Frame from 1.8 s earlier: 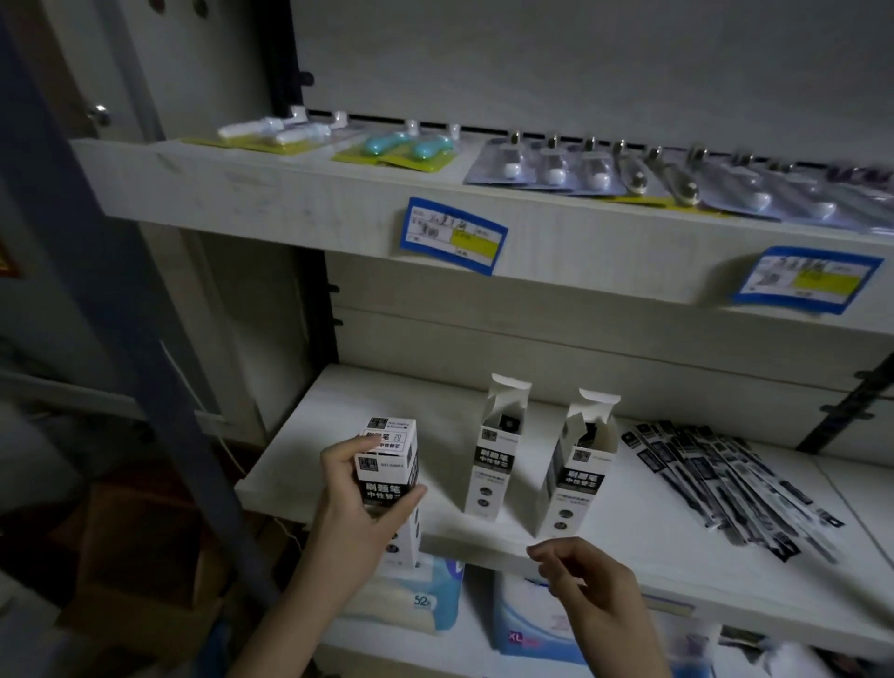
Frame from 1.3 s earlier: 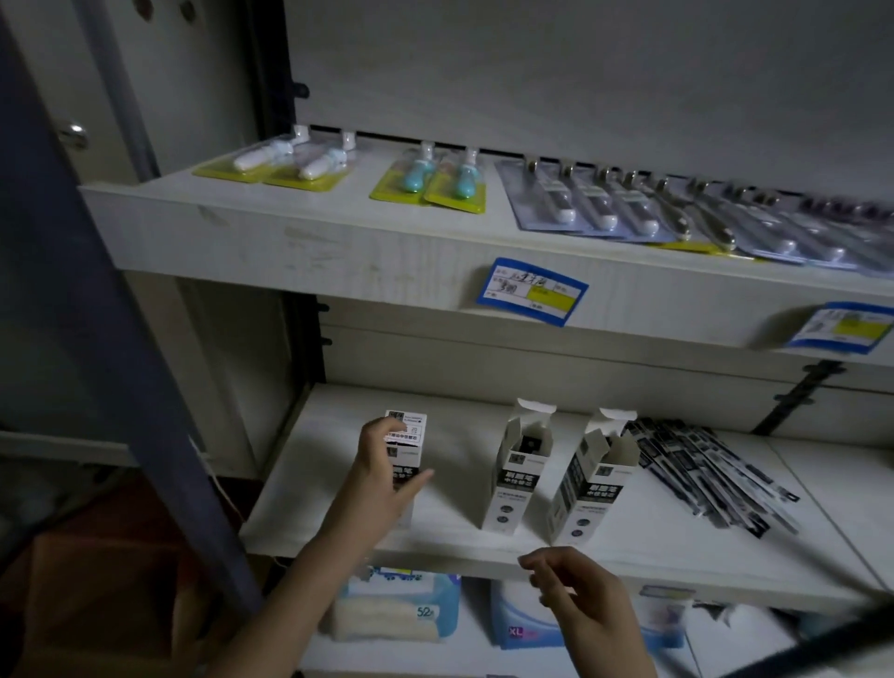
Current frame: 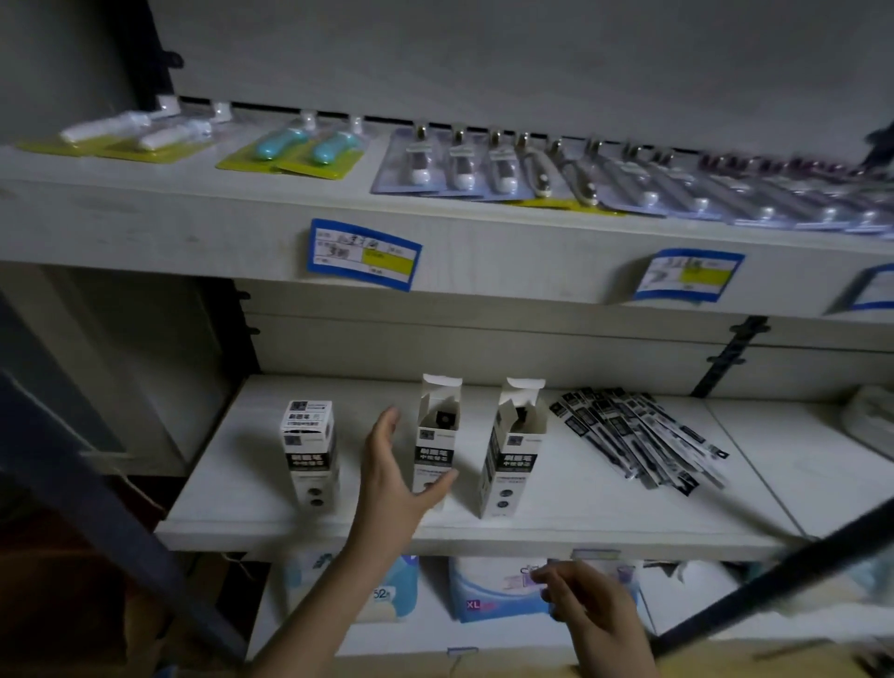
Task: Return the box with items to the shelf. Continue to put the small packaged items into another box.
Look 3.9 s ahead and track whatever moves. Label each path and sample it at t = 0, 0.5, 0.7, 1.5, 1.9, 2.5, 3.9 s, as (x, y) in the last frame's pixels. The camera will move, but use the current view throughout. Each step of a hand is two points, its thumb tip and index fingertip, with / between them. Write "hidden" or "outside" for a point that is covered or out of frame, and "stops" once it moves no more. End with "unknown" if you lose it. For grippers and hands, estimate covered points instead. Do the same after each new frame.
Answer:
open black-and-white refill box: (434, 452) (441, 456) (438, 461) (646, 515) (712, 492) (668, 515) (637, 499)
left hand: (456, 477)/(399, 409) (469, 461)/(434, 422) (470, 472)/(434, 433) (674, 528)/(650, 466) (747, 505)/(715, 445) (700, 544)/(674, 476) (668, 526)/(635, 458)
right hand: (548, 580)/(534, 587) (613, 589)/(605, 602) (627, 561)/(618, 578) (742, 569)/(744, 578) (766, 485)/(764, 489) (644, 441)/(642, 445) (710, 438)/(744, 466)

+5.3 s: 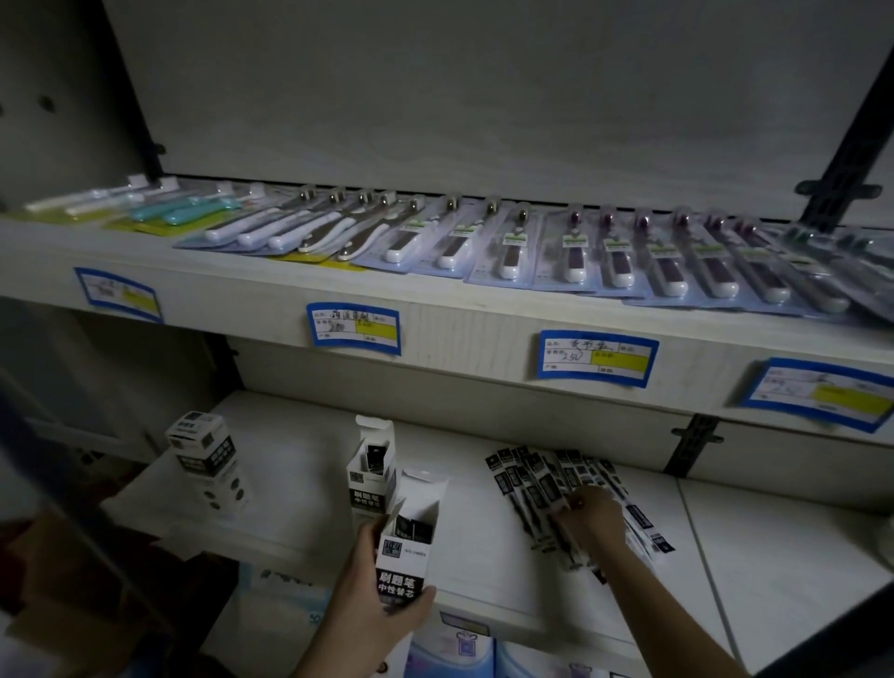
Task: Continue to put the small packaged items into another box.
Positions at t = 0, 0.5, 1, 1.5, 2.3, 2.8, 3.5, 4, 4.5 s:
open black-and-white refill box: (405, 562) (443, 573) (437, 572) (419, 563) (425, 556) (448, 563) (432, 565) (424, 568) (446, 556)
packaged pen refill: (559, 512) (533, 497) (506, 503) hidden hidden hidden hidden hidden hidden
packaged pen refill: hidden hidden hidden hidden (533, 480) (489, 499) hidden hidden hidden
packaged pen refill: hidden hidden hidden hidden hidden hidden hidden (585, 489) (562, 485)
left hand: (430, 601)/(407, 524) (460, 614)/(440, 532) (457, 608)/(428, 524) (437, 598)/(411, 526) (443, 595)/(418, 518) (469, 604)/(446, 518) (452, 599)/(422, 520) (445, 610)/(416, 524) (466, 591)/(442, 519)
right hand: (563, 509)/(567, 516) (512, 507)/(526, 519) (481, 519)/(491, 522) (548, 508)/(543, 501) (527, 487)/(545, 510) (470, 516)/(486, 532) (588, 508)/(584, 522) (584, 507)/(586, 505) (565, 480)/(562, 491)

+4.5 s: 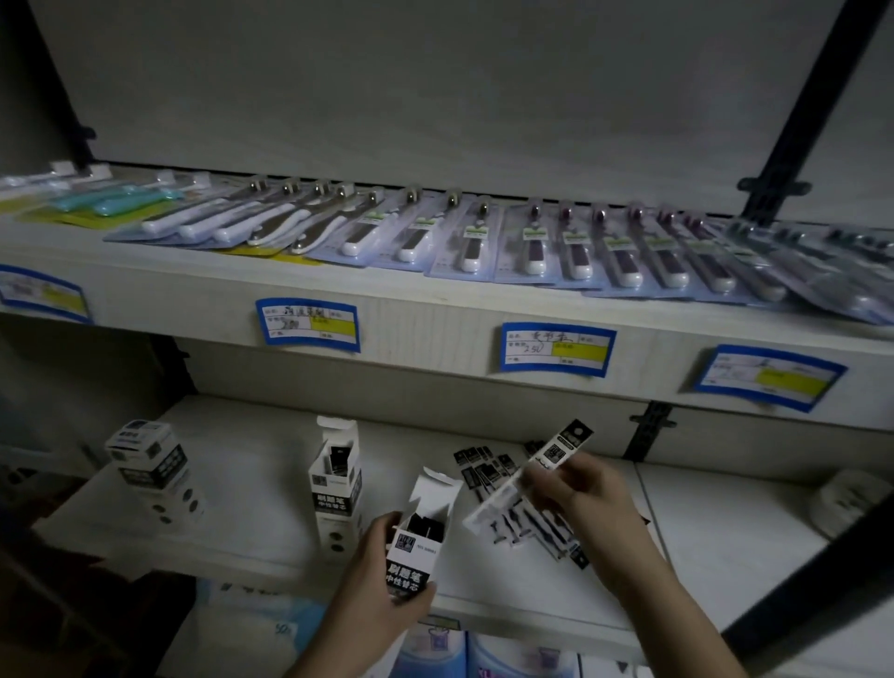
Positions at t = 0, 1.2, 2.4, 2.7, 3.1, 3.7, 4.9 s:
open black-and-white refill box: (415, 555) (435, 556) (414, 554) (406, 555) (403, 547) (434, 552) (432, 559)
packaged pen refill: (528, 477) (448, 524) hidden hidden hidden hidden hidden
packaged pen refill: hidden hidden hidden hidden (550, 479) (536, 475) (469, 532)
left hand: (436, 588)/(410, 517) (453, 594)/(438, 517) (434, 596)/(412, 518) (424, 596)/(406, 520) (425, 588)/(404, 513) (453, 592)/(435, 514) (456, 599)/(437, 515)
right hand: (530, 471)/(528, 483) (455, 541)/(447, 535) (578, 488)/(580, 501) (585, 506)/(576, 494) (549, 505)/(553, 510) (522, 489)/(526, 490) (452, 537)/(443, 525)

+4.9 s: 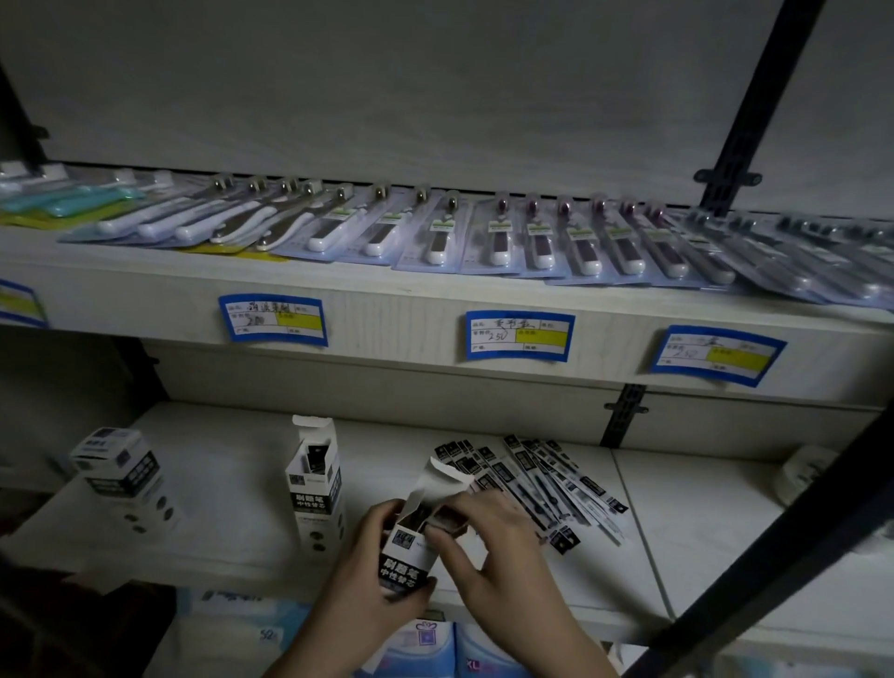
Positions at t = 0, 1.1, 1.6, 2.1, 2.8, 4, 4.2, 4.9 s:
open black-and-white refill box: (411, 551) (388, 557) (364, 565) (377, 556) (413, 554) (407, 553) (403, 544) (388, 547)
packaged pen refill: hidden hidden (502, 487) (513, 466) (465, 491) (419, 523) hidden hidden
left hand: (435, 588)/(415, 507) (409, 596)/(387, 525) (390, 598)/(356, 521) (395, 596)/(377, 524) (436, 595)/(416, 513) (432, 589)/(417, 510) (433, 596)/(415, 515) (409, 586)/(387, 519)
right hand: (428, 526)/(419, 515) (491, 474)/(485, 475) (500, 499)/(498, 496) (520, 463)/(518, 468) (462, 496)/(486, 523) (392, 537)/(402, 532) (381, 541)/(412, 546) (493, 505)/(489, 500)

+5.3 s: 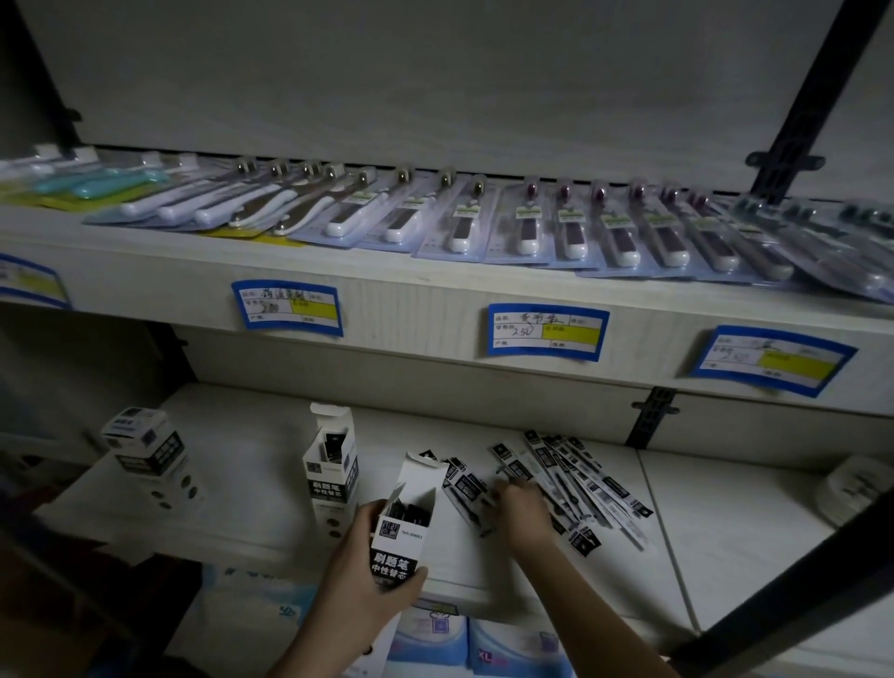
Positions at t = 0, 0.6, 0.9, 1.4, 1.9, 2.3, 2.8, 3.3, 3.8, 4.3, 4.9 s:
open black-and-white refill box: (401, 540) (398, 530) (401, 527) (411, 537) (413, 546) (417, 541) (413, 533) (383, 532) (371, 531) (374, 536) (404, 537)
packaged pen refill: hidden (509, 464) (505, 451) (467, 473) (434, 497) (449, 480) hidden hidden hidden hidden hidden
packaged pen refill: hidden hidden hidden hidden hidden hidden hidden hidden hidden (509, 495) (466, 457)
left hand: (421, 581)/(404, 516) (418, 568)/(402, 506) (420, 564)/(403, 496) (433, 576)/(411, 497) (437, 583)/(422, 506) (441, 575)/(418, 492) (432, 592)/(415, 505) (403, 568)/(379, 496) (391, 568)/(364, 492) (394, 574)/(370, 495) (427, 575)/(401, 494)
right hand: (488, 504)/(492, 500) (511, 469)/(511, 471) (499, 461)/(508, 470) (451, 473)/(462, 498) (420, 507)/(440, 533) (448, 484)/(460, 485) (386, 529)/(408, 537) (496, 483)/(488, 484) (494, 522)/(490, 509) (504, 501)/(510, 508) (461, 443)/(471, 478)

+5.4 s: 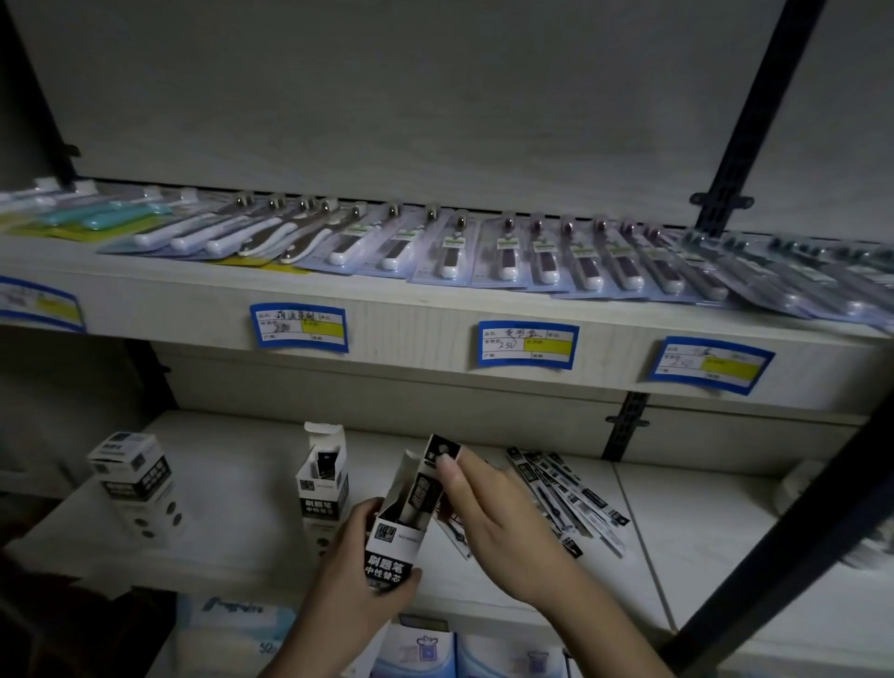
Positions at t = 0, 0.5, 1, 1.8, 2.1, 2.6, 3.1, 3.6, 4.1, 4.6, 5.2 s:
open black-and-white refill box: (397, 544) (408, 538) (414, 532) (391, 541) (376, 539) (366, 537) (381, 545) (392, 553) (398, 547) (400, 547) (405, 541)
packaged pen refill: (422, 493) (440, 487) hidden hidden hidden hidden hidden hidden hidden hidden hidden
packaged pen refill: hidden hidden hidden hidden hidden hidden (510, 504) (513, 522) (496, 495) (479, 462) (428, 483)
left hand: (421, 578)/(397, 507) (432, 573)/(411, 502) (430, 568)/(422, 501) (412, 578)/(395, 511) (397, 573)/(375, 507) (388, 574)/(366, 504) (401, 581)/(383, 512) (414, 588)/(396, 523) (412, 586)/(400, 523) (422, 581)/(402, 515) (429, 574)/(412, 506)
right hand: (433, 466)/(446, 500) (435, 485)/(441, 483) (399, 520)/(408, 526) (407, 517)/(397, 486) (483, 479)/(476, 482) (503, 535)/(487, 508) (522, 541)/(512, 527) (522, 521)/(523, 507) (500, 462)/(465, 486) (487, 433)/(482, 456) (415, 488)/(430, 503)

